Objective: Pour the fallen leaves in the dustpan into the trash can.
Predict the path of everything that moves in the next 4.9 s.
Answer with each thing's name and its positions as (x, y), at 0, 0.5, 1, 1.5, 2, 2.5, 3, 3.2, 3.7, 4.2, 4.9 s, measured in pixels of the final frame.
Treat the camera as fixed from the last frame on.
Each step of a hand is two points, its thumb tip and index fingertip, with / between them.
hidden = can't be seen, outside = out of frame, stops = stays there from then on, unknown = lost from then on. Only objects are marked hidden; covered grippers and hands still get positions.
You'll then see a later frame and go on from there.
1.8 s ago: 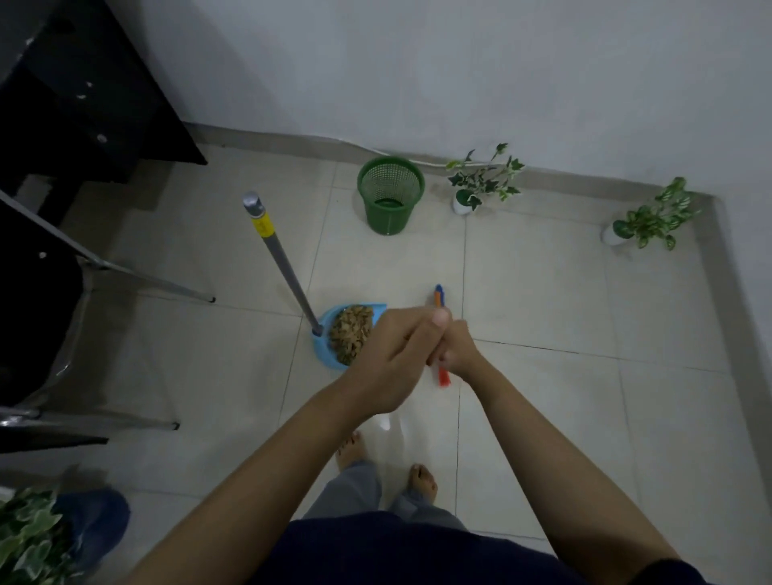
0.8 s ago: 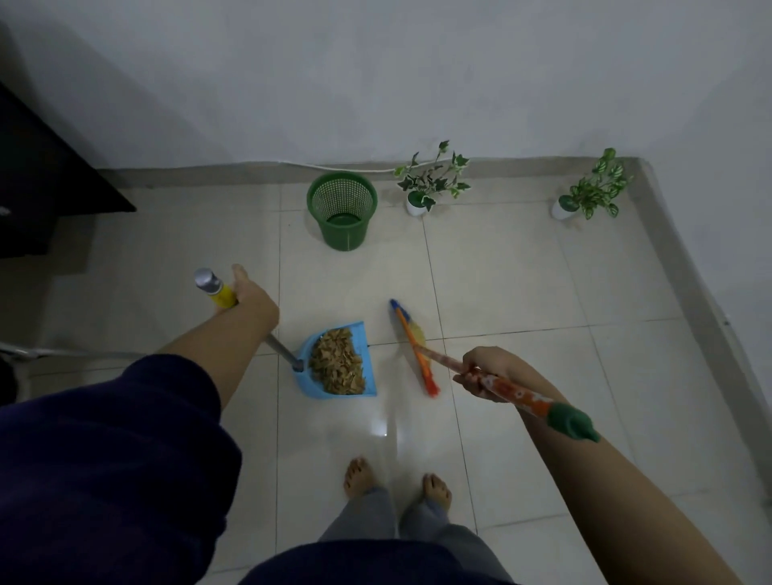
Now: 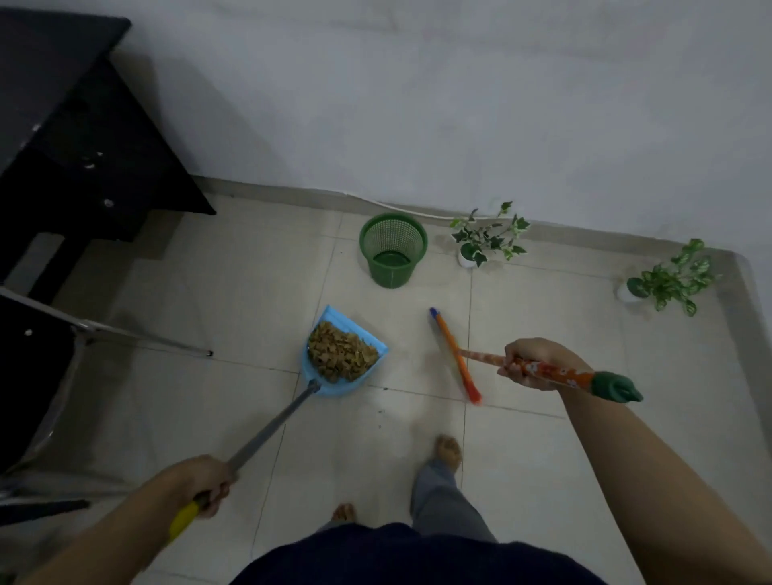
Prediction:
blue long-handled dustpan: (334, 362) (319, 295) (339, 183) (368, 194) (361, 187) (366, 183) (381, 179) (389, 179) (394, 181) (376, 180) (271, 315)
orange broom with green cap: (478, 356) (505, 319) (512, 315) (519, 311) (521, 309) (522, 311) (525, 312) (527, 312) (531, 313) (528, 320) (430, 288)
pile of dry leaves: (341, 351) (325, 274) (354, 160) (393, 178) (389, 175) (399, 195) (405, 198) (407, 208) (391, 259) stops
left hand: (229, 491)/(226, 495) (331, 400)/(336, 394) (336, 319)/(340, 316) (362, 298)/(364, 296) (353, 287)/(351, 285) (355, 292)/(351, 288) (364, 287)/(359, 284) (362, 291)/(357, 281) (368, 290)/(352, 259) (359, 295)/(346, 279) (266, 403)/(266, 407)
right hand: (508, 365)/(496, 375) (548, 323)/(544, 327) unknown

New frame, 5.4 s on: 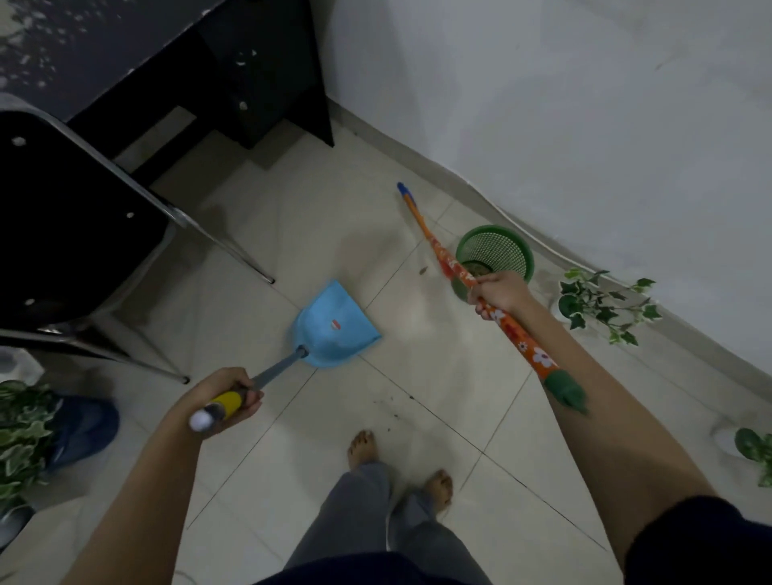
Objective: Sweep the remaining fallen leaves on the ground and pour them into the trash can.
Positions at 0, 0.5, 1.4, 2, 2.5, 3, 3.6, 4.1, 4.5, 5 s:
blue long-handled dustpan: (331, 309) (327, 326) (333, 334) stops
orange broom with green cap: (452, 265) (428, 247) (453, 200) (427, 257) (390, 337) (467, 461) (441, 553) (436, 516) (368, 538) (341, 444)
right hand: (473, 303)/(468, 297) (448, 272)/(444, 267) (448, 203)/(445, 202) unknown

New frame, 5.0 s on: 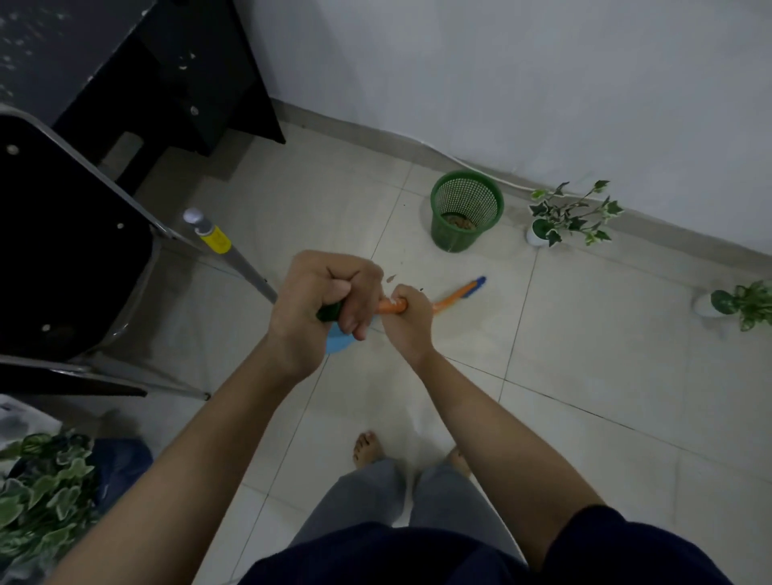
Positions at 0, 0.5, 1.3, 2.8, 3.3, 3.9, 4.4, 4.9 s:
orange broom with green cap: (402, 306) (427, 267) (521, 248) (342, 103) (389, 167) (384, 174) (371, 175) (380, 182)
left hand: (357, 282)/(356, 316) (426, 233)/(427, 268) (490, 204)/(504, 222) outside/(321, 24) (314, 116)/(336, 141) (355, 115)/(381, 136) (329, 78)/(370, 106) (379, 26)/(399, 108)
right hand: (388, 306)/(398, 308) (392, 286)/(407, 284) (444, 289)/(463, 286) (323, 154)/(326, 157) (345, 229)/(357, 220) (366, 222)/(378, 212) (353, 225)/(365, 228) (356, 241)/(367, 239)

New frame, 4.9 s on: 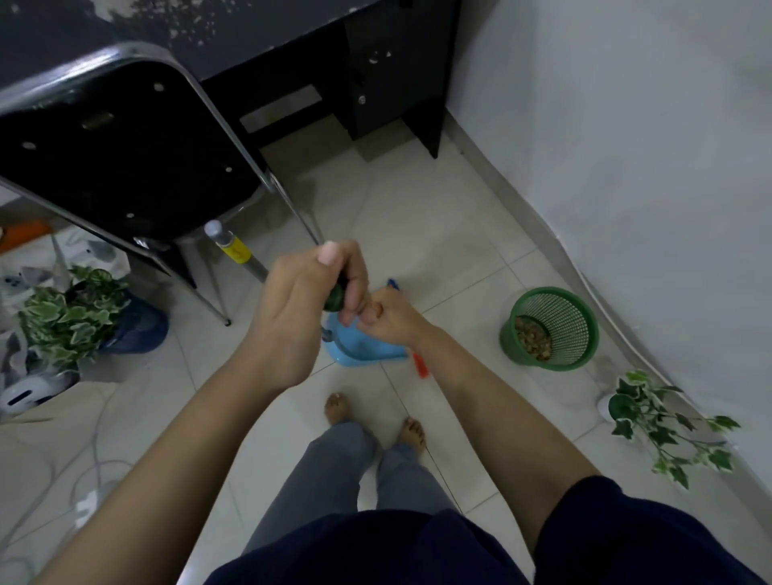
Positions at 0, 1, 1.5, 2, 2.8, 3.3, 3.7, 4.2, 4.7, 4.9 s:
blue long-handled dustpan: (356, 341) (308, 323) (276, 318) (238, 313) (73, 299) stops
orange broom with green cap: (374, 314) (391, 334) (380, 396) (353, 354) (317, 304) (194, 305) (328, 318) (286, 331) (208, 288) (240, 325)
left hand: (351, 231)/(361, 303) (201, 229)/(212, 231) unknown
right hand: (358, 324)/(368, 331) (403, 357)/(395, 353) (390, 419)/(380, 412) (351, 390)/(347, 389) (308, 301)/(323, 301) unknown

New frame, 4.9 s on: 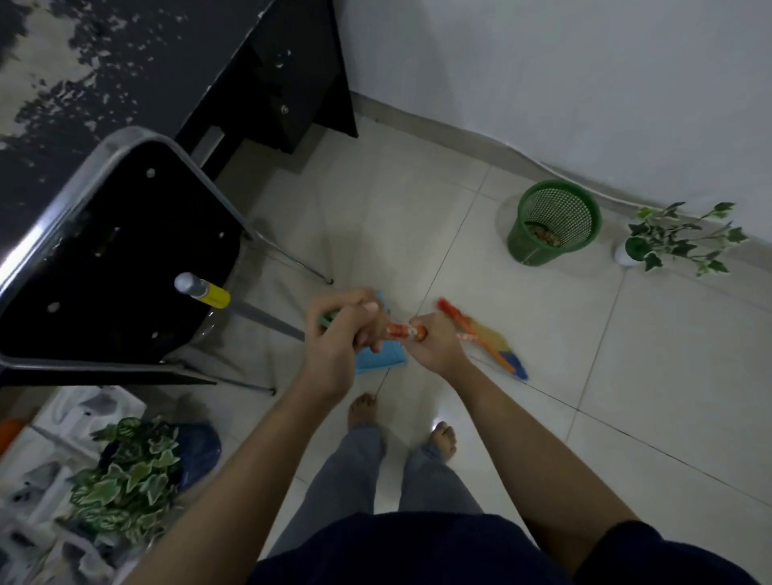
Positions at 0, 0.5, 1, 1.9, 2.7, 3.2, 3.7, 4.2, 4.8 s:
blue long-handled dustpan: (376, 353) (376, 353) (376, 353) (376, 353) (376, 353) (376, 353) (376, 353) (376, 353) (327, 331)
orange broom with green cap: (419, 333) (400, 324) (424, 327) (411, 364) (358, 388) (405, 373) (348, 375) (447, 343) (442, 317)
left hand: (376, 301)/(357, 335) (219, 253)/(216, 302) (375, 280)/(389, 306) (399, 347)/(383, 410) (343, 386)/(328, 466) (358, 355)/(359, 438) (266, 350)/(289, 451) (450, 284)/(442, 340) (252, 319)/(250, 305)
right hand: (403, 337)/(416, 342) (333, 315)/(348, 330) (406, 327)/(420, 343) (392, 356)/(412, 361) (341, 375)/(359, 380) (391, 360)/(410, 365) (324, 367)/(350, 368) (448, 304)/(440, 298) (447, 328)/(437, 321)

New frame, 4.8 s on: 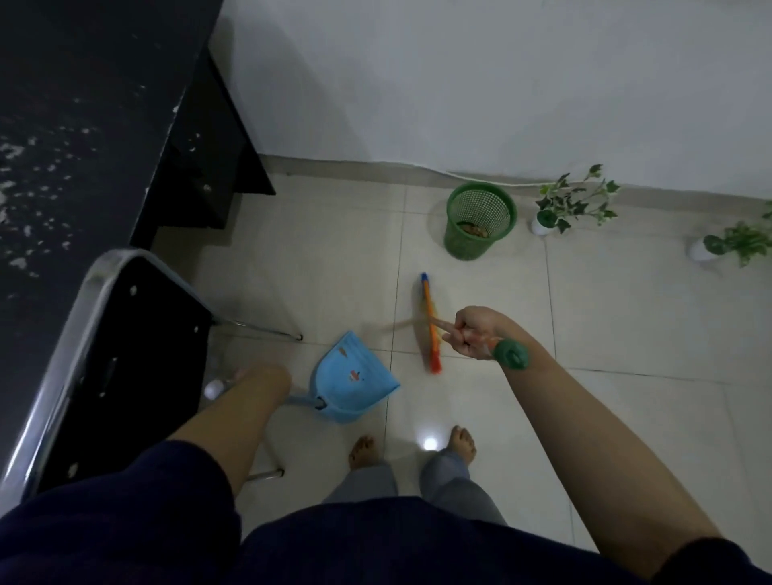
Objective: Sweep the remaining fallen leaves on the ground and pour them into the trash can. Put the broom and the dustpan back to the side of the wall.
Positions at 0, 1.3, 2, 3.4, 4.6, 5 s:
blue long-handled dustpan: (347, 381) (471, 76) (479, 30) (509, 39) hidden (363, 64)
orange broom with green cap: (449, 327) (600, 248) (509, 228) (531, 218) (487, 150) (460, 116)
left hand: (273, 398)/(261, 386) (365, 209)/(371, 198) (343, 124)/(343, 110) (366, 120)/(374, 104) unknown
right hand: (459, 335)/(443, 333) (632, 257)/(613, 257) (520, 240)/(510, 239) (553, 216)/(551, 217) (488, 145)/(488, 145) (462, 109)/(462, 108)

